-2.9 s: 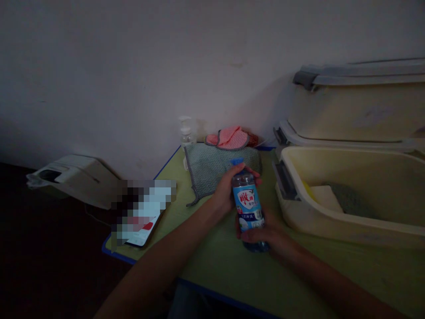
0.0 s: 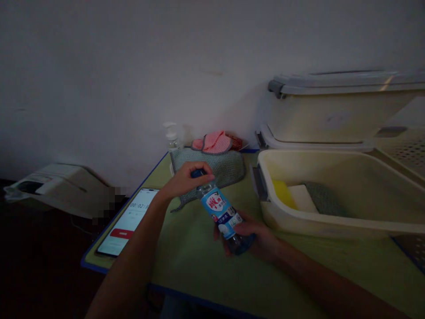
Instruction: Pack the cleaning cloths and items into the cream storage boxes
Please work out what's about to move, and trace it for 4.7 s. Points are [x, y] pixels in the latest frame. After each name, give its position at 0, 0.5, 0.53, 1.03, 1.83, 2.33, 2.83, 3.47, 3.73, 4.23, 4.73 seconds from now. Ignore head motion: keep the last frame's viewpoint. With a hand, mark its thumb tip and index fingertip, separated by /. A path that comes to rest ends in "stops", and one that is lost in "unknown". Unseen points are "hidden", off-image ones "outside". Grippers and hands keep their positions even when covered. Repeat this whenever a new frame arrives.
blue-labelled detergent bottle: [220, 211] [222, 222] [222, 221] [214, 182] [322, 174] [315, 185] [312, 190] [312, 187] [312, 188] [311, 189] [308, 187]
left hand: [216, 180]/[212, 181] [205, 207]/[209, 204] [208, 204]/[211, 204] [207, 156]/[205, 164] [309, 179]/[294, 162] [307, 191]/[295, 179] [299, 193]/[299, 183] [298, 193]/[295, 184] [300, 192]/[295, 186] [298, 198]/[298, 184] [290, 144]/[271, 136]
right hand: [234, 231]/[217, 221] [238, 233]/[213, 219] [238, 233]/[213, 217] [238, 216]/[217, 227] [232, 238]/[213, 236] [224, 242]/[208, 237] [223, 238]/[210, 236] [227, 239]/[210, 236] [222, 238]/[209, 237] [228, 238]/[211, 236] [227, 238]/[213, 234]

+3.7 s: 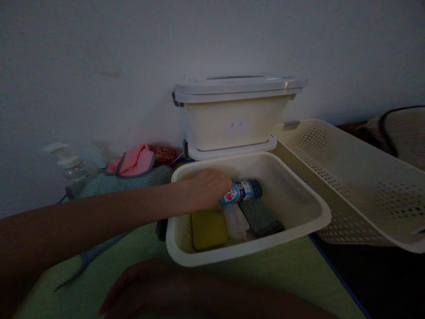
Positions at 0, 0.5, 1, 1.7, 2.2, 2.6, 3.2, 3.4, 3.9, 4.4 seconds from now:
grey-green and pink cleaning cloths: [124, 178] [124, 178] [124, 178] [128, 186] [127, 197] [124, 202] [122, 197] [119, 173] [86, 120] [95, 161]
left hand: [223, 201]/[221, 194] [222, 207]/[223, 191] [169, 167]/[155, 157] [136, 220]/[138, 201] [131, 229]/[139, 230] [138, 232]/[144, 218] [117, 181]/[134, 175] [99, 147]/[119, 144] [69, 104]/[83, 89] unknown
right hand: outside/[101, 316] outside/[102, 313] outside/[105, 310] [99, 318]/[108, 302] [100, 310]/[110, 298] [96, 317]/[104, 302] outside/[106, 305] outside/[105, 308] outside/[105, 306] [98, 316]/[107, 306]

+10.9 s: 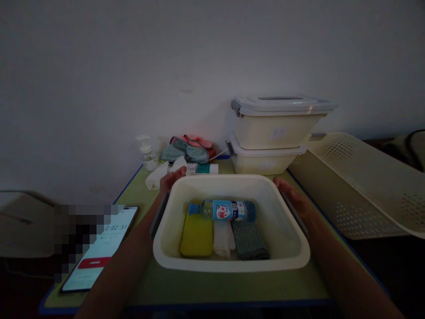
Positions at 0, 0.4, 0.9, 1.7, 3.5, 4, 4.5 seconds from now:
white box lid with grey handle: [281, 99] [281, 99] [281, 99] [281, 99] [284, 91] [283, 83] [262, 82]
left hand: [184, 164]/[191, 169] [167, 159]/[174, 164] [194, 133]/[195, 132] [233, 72]/[231, 70] unknown
right hand: [291, 191]/[277, 189] [288, 181]/[279, 176] [322, 147]/[313, 137] [357, 68]/[351, 67] [332, 81]/[332, 92] [333, 78]/[333, 85] [320, 87]/[324, 73]

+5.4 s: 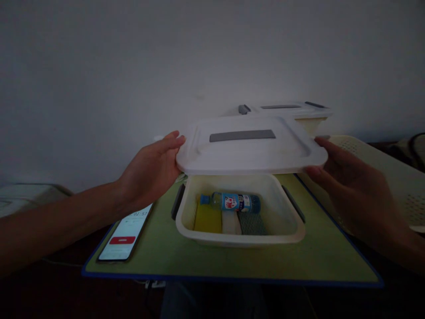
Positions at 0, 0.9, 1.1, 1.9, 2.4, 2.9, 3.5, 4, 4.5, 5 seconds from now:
cream storage box with grey latches: [238, 212] [238, 212] [238, 212] [238, 212] hidden hidden [237, 200] [237, 202] [235, 203] [235, 205]
white box lid with grey handle: [246, 142] [235, 188] [236, 193] [236, 197] [236, 197] [237, 200] [236, 174] [236, 173] [236, 175] [235, 176]
left hand: [188, 138]/[193, 122] [175, 192]/[177, 172] [178, 203]/[175, 177] [179, 214]/[178, 180] [191, 201]/[193, 171] [193, 201]/[197, 175] [203, 177]/[204, 159] [199, 176]/[199, 159] [189, 178]/[196, 165] [195, 185]/[200, 174]
right hand: [299, 168]/[305, 138] [289, 219]/[289, 189] [291, 222]/[291, 191] [297, 236]/[293, 201] [277, 195]/[269, 174] [276, 194]/[268, 172] [267, 171]/[260, 155] [274, 172]/[275, 160] [286, 179]/[272, 162] [284, 178]/[279, 173]

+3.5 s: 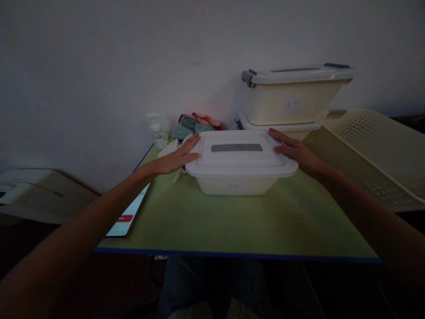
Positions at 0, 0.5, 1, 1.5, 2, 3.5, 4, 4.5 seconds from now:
cream storage box with grey latches: [238, 178] [236, 186] [234, 189] [235, 189] [236, 189] [234, 184] stops
left hand: [201, 153]/[202, 135] [197, 152]/[197, 135] [184, 154]/[193, 141] [191, 161]/[197, 149] [195, 162]/[197, 146] [190, 160]/[189, 142] [191, 160]/[188, 141] [193, 177]/[193, 144]
right hand: [273, 146]/[266, 130] [282, 147]/[282, 135] [295, 154]/[279, 137] [293, 153]/[287, 148] [287, 156]/[292, 145] unknown

